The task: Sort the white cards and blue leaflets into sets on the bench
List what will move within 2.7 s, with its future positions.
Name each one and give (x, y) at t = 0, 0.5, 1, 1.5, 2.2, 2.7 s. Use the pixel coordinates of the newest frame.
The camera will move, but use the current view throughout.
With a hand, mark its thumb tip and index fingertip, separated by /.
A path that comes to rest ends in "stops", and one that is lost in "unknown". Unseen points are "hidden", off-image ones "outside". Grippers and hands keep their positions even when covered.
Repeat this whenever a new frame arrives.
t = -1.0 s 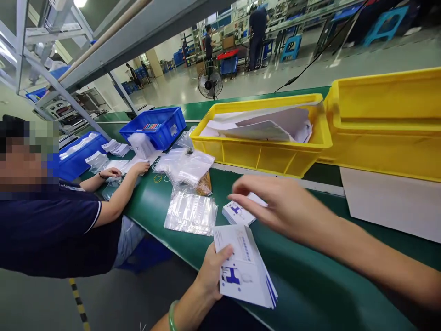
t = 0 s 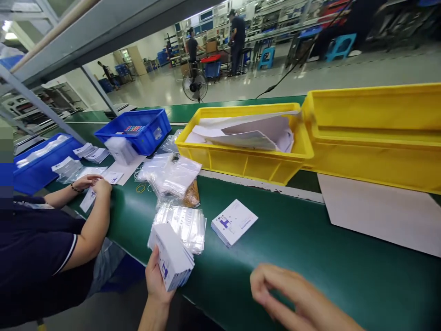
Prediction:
stack of white printed cards: (172, 257) (162, 291) (180, 265) (198, 278) (215, 189) (216, 189)
thick stack of white and blue cards: (234, 222) (234, 222) (234, 222) (234, 227) (263, 248) (250, 244)
left hand: (163, 246)/(166, 238) (141, 271)/(155, 263) (168, 246)/(172, 243) (189, 253)/(191, 255) (221, 180)/(216, 180) (231, 271)/(220, 220)
right hand: (254, 285)/(263, 310) (143, 183)/(142, 185) (246, 219)/(256, 203) (235, 212)/(237, 203) (264, 251)/(258, 217) (243, 251)/(254, 212)

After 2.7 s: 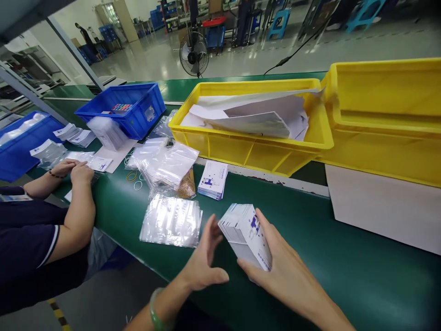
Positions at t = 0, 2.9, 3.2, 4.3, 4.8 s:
thick stack of white and blue cards: (246, 236) (228, 270) (291, 260) (298, 229) (315, 235)
small stack of white and blue cards: hidden (200, 272) (224, 277) (192, 275) (227, 310)
blue leaflet: hidden hidden (266, 249) (266, 239) (266, 239)
left hand: (228, 280)/(217, 216) (211, 293)/(234, 257) (207, 276)/(235, 246) (198, 297)/(208, 244) outside/(240, 297)
right hand: (241, 250)/(255, 208) (237, 292)/(236, 235) (290, 281)/(285, 236) (280, 244)/(296, 221) (236, 284)/(226, 277)

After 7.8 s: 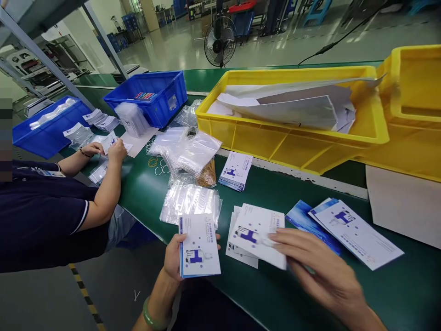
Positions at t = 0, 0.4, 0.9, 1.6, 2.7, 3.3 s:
small stack of white and blue cards: (199, 246) (228, 267) (210, 250) (219, 256) (205, 237) (206, 242)
left hand: (187, 233)/(209, 222) (223, 256)/(236, 250) (203, 240)/(217, 238) (211, 246)/(224, 243) (196, 224)/(208, 220) (197, 221)/(211, 224)
right hand: (288, 258)/(273, 255) (251, 250)/(244, 249) (246, 237)/(241, 227) (259, 246)/(248, 240) (262, 233)/(262, 217) (254, 240)/(254, 215)

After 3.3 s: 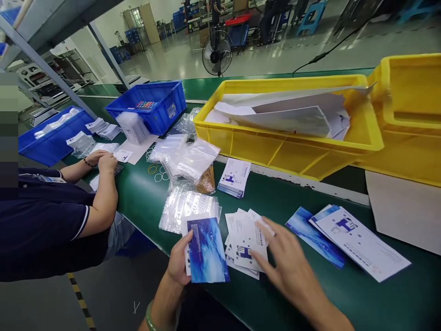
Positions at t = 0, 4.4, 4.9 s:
thick stack of white and blue cards: (358, 241) (338, 219) hidden
small stack of white and blue cards: (206, 250) (244, 227) (244, 227)
right hand: (254, 248)/(254, 223) (334, 232)/(347, 203) unknown

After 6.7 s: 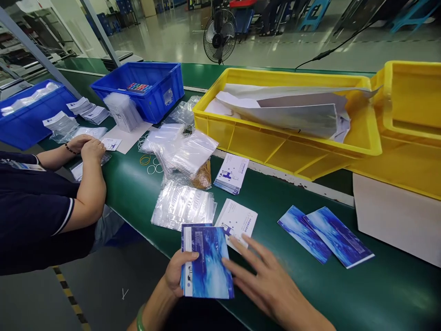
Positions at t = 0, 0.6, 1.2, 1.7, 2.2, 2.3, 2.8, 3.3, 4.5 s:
thick stack of white and blue cards: (206, 262) (196, 260) (210, 275) (201, 259) (202, 260) (209, 264) (200, 254) (208, 263) (212, 259)
left hand: (199, 254)/(208, 250) (190, 249)/(198, 237) (208, 267)/(218, 256) (195, 251)/(203, 246) (204, 253)/(218, 244) (212, 258)/(223, 248) (198, 244)/(205, 241) (204, 248)/(220, 244) (206, 242)/(221, 240)
right hand: (240, 270)/(224, 254) (261, 233)/(262, 217) (237, 261)/(236, 263) (242, 255)/(233, 234) (247, 255)/(237, 245) (239, 252)/(233, 246) (244, 257)/(234, 238) (251, 256)/(241, 242) (260, 258)/(249, 246)

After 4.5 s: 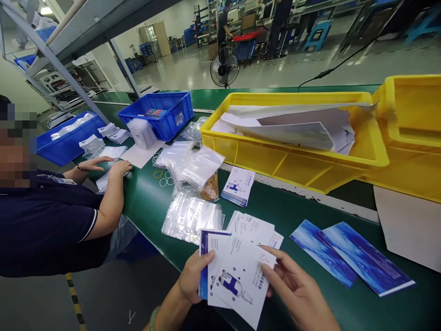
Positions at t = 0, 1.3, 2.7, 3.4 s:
thick stack of white and blue cards: (219, 267) (237, 281) (215, 315) (263, 281)
left hand: (213, 249)/(228, 249) (235, 271)/(245, 268) outside/(208, 305) (252, 293)/(239, 264)
right hand: (265, 265)/(256, 255) (252, 253)/(246, 243) (234, 314)/(230, 266) (277, 283)/(294, 248)

